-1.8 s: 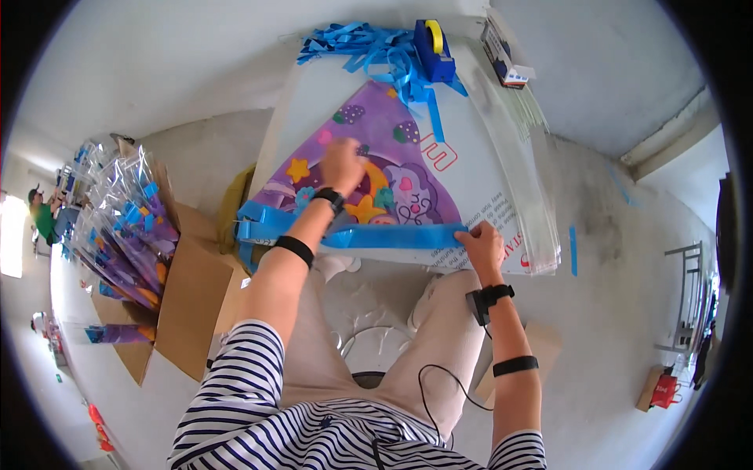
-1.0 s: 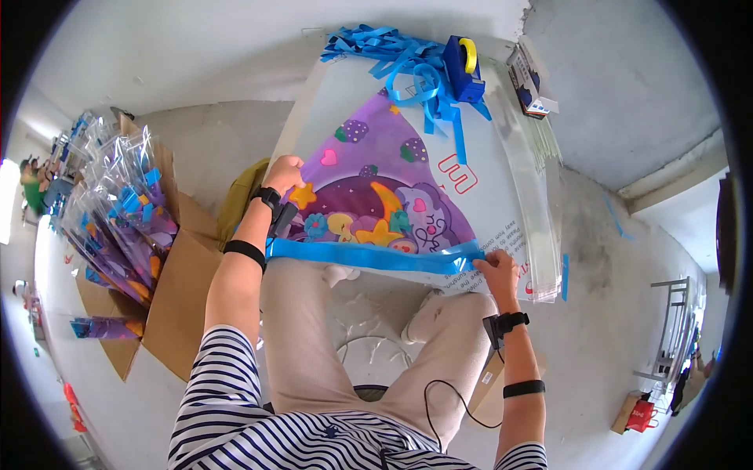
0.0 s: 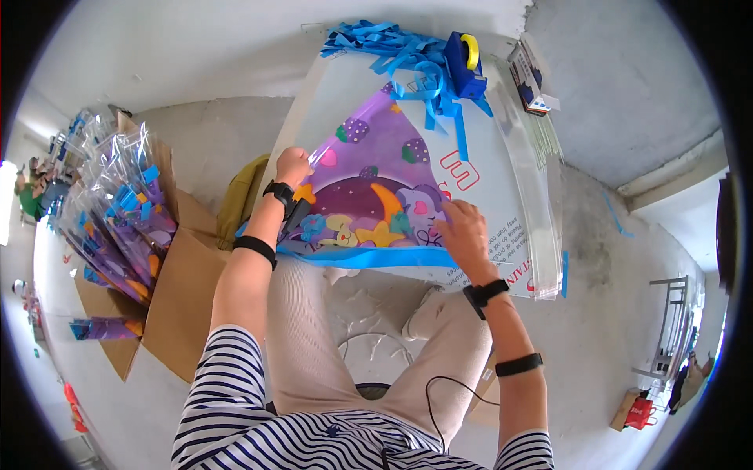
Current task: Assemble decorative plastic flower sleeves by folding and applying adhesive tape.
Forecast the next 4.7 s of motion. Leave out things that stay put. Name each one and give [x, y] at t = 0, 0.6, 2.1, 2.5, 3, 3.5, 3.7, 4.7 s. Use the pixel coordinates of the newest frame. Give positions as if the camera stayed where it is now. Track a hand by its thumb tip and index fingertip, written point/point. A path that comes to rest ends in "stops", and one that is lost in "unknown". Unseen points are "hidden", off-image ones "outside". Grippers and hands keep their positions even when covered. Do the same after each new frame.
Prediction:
purple triangular printed plastic sleeve: [369, 188] [360, 190] [360, 179] [367, 175] [368, 175] [374, 170] stops
long blue ribbon strip: [367, 257] [367, 257] [367, 257] [367, 257] [367, 257] [367, 257] [367, 257] [407, 268]
left hand: [311, 171]/[308, 165] [305, 182]/[296, 180] [312, 168]/[306, 165] [317, 156]/[318, 152] [317, 156]/[314, 150] [360, 171]/[355, 148] [364, 182]/[357, 150] [361, 190]/[354, 150]
right hand: [439, 224]/[442, 207] [387, 245]/[386, 219] [366, 158]/[371, 135] [350, 184]/[353, 152] [347, 178]/[351, 148] [354, 180]/[355, 152] [364, 197]/[370, 167] [499, 300]/[488, 276]

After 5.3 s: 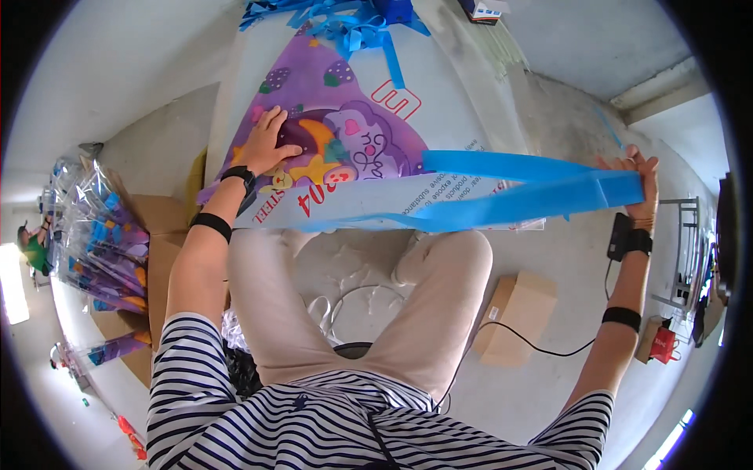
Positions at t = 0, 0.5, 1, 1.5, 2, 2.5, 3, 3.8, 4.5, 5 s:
long blue ribbon strip: [553, 194] [507, 163] [507, 163] [507, 163] [507, 163] [507, 163] [507, 163] [507, 163] [499, 164] [541, 161]
left hand: [299, 150]/[284, 112] [299, 149]/[284, 112] [301, 144]/[292, 111] [307, 143]/[293, 111] [332, 211]/[303, 164] [267, 208]/[239, 180] [325, 162]/[305, 131] [343, 174]/[324, 139] [429, 205]/[423, 166] [426, 211]/[424, 168]
right hand: [656, 161]/[630, 155] [575, 140]/[574, 119] [308, 175]/[297, 144] [310, 184]/[305, 140] [317, 175]/[308, 140] [314, 178]/[307, 140] [319, 177]/[305, 144] [384, 207]/[399, 163] [478, 189]/[477, 190] [615, 175]/[618, 176]

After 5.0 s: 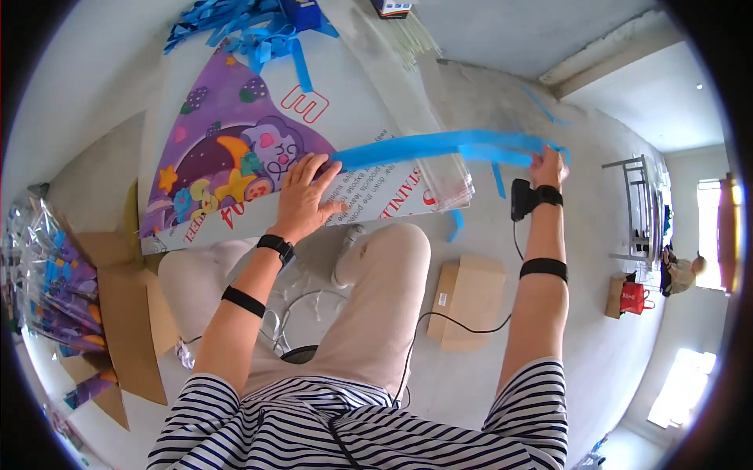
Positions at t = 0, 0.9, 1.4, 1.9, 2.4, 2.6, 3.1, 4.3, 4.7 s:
long blue ribbon strip: [461, 142] [423, 146] [435, 141] [492, 136] [471, 138] [455, 132] [455, 132] [252, 206] [256, 202]
right hand: [542, 143]/[546, 144] [470, 156]/[454, 162] [457, 155]/[454, 148] [529, 173]/[522, 155] [512, 149]/[516, 159] [504, 141]/[511, 147] [470, 158]/[438, 165] [150, 273]/[154, 270] [374, 151]/[373, 148]

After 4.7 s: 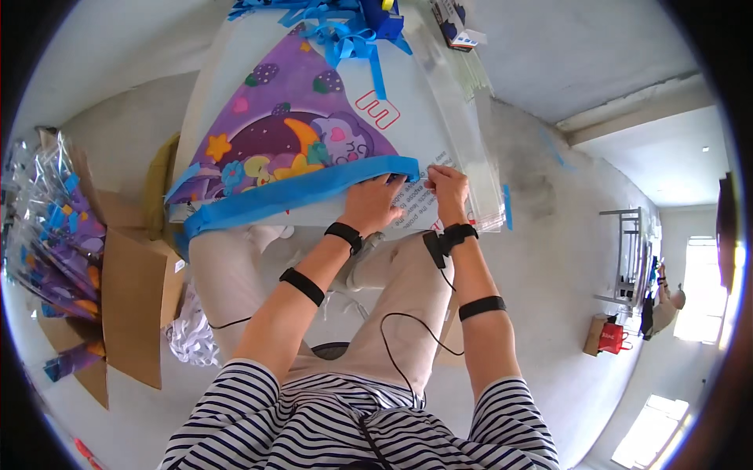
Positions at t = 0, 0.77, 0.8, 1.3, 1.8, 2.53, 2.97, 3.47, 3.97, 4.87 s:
long blue ribbon strip: [294, 192] [280, 191] [279, 189] [264, 158] [275, 165] [290, 172] [288, 174] [288, 170] [290, 167] [293, 176]
left hand: [402, 214]/[404, 176] [378, 160]/[352, 140] [360, 147]/[338, 135] [140, 146]/[142, 145] [200, 160]/[198, 147] [254, 179]/[232, 173] [250, 183]/[247, 167] [246, 180]/[245, 165] [241, 174]/[239, 163] [238, 184]/[227, 180]
right hand: [430, 168]/[428, 165] [410, 169]/[414, 164] stops

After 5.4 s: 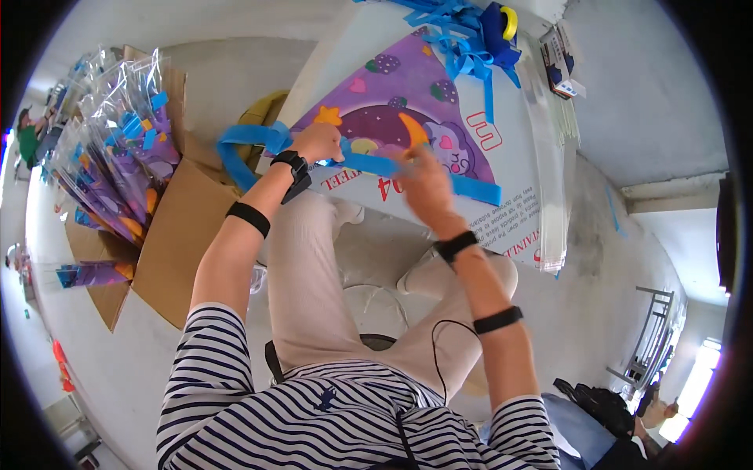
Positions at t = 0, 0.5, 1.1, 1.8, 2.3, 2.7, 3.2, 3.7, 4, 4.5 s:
long blue ribbon strip: [371, 164] [353, 161] [325, 155] [281, 136] [385, 126] [443, 167] [443, 179] [438, 182] [442, 185] [443, 191]
left hand: [336, 159]/[325, 152] [303, 132]/[300, 125] [356, 191]/[359, 163] [378, 190]/[372, 167] [366, 193]/[362, 167] [360, 194]/[356, 166] [356, 192]/[357, 162] stops
right hand: [408, 176]/[403, 155] [365, 190]/[359, 161] [375, 187]/[365, 159] [310, 142]/[310, 134] [425, 102]/[418, 97] [542, 173]/[537, 178] [522, 197]/[519, 203] [530, 201]/[532, 205] [512, 210]/[521, 196] [493, 220]/[500, 203]

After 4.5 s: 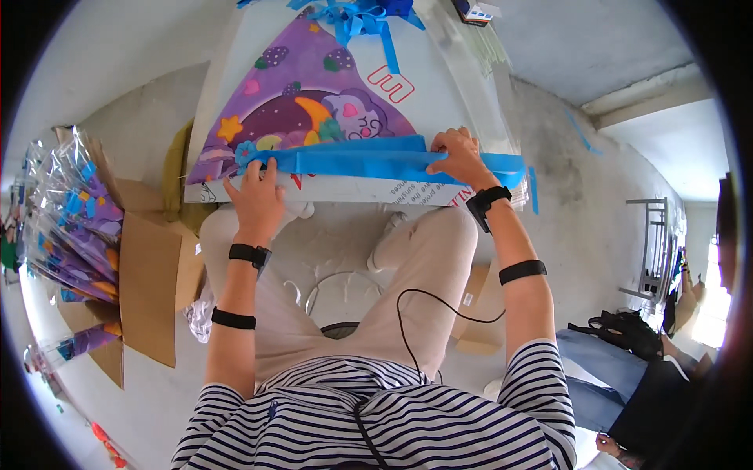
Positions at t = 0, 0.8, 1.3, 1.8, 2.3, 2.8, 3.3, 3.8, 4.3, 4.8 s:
long blue ribbon strip: [365, 160] [358, 149] [358, 149] [354, 146] [349, 151] [349, 151] [369, 152] [347, 154] [348, 149] [358, 155]
left hand: [278, 189]/[271, 162] [277, 191]/[271, 160] [279, 190]/[271, 161] [279, 191]/[272, 162] [278, 191]/[271, 159] [277, 191]/[264, 164] [349, 183]/[352, 156] [426, 188]/[419, 149] stops
right hand: [432, 173]/[434, 152] [437, 146]/[441, 145] [452, 143]/[441, 136] [436, 130]/[435, 135] [427, 144]/[434, 140] [425, 145]/[433, 142] [425, 145]/[431, 142] [438, 148]/[442, 140] [243, 178]/[239, 171] [452, 154]/[465, 155]

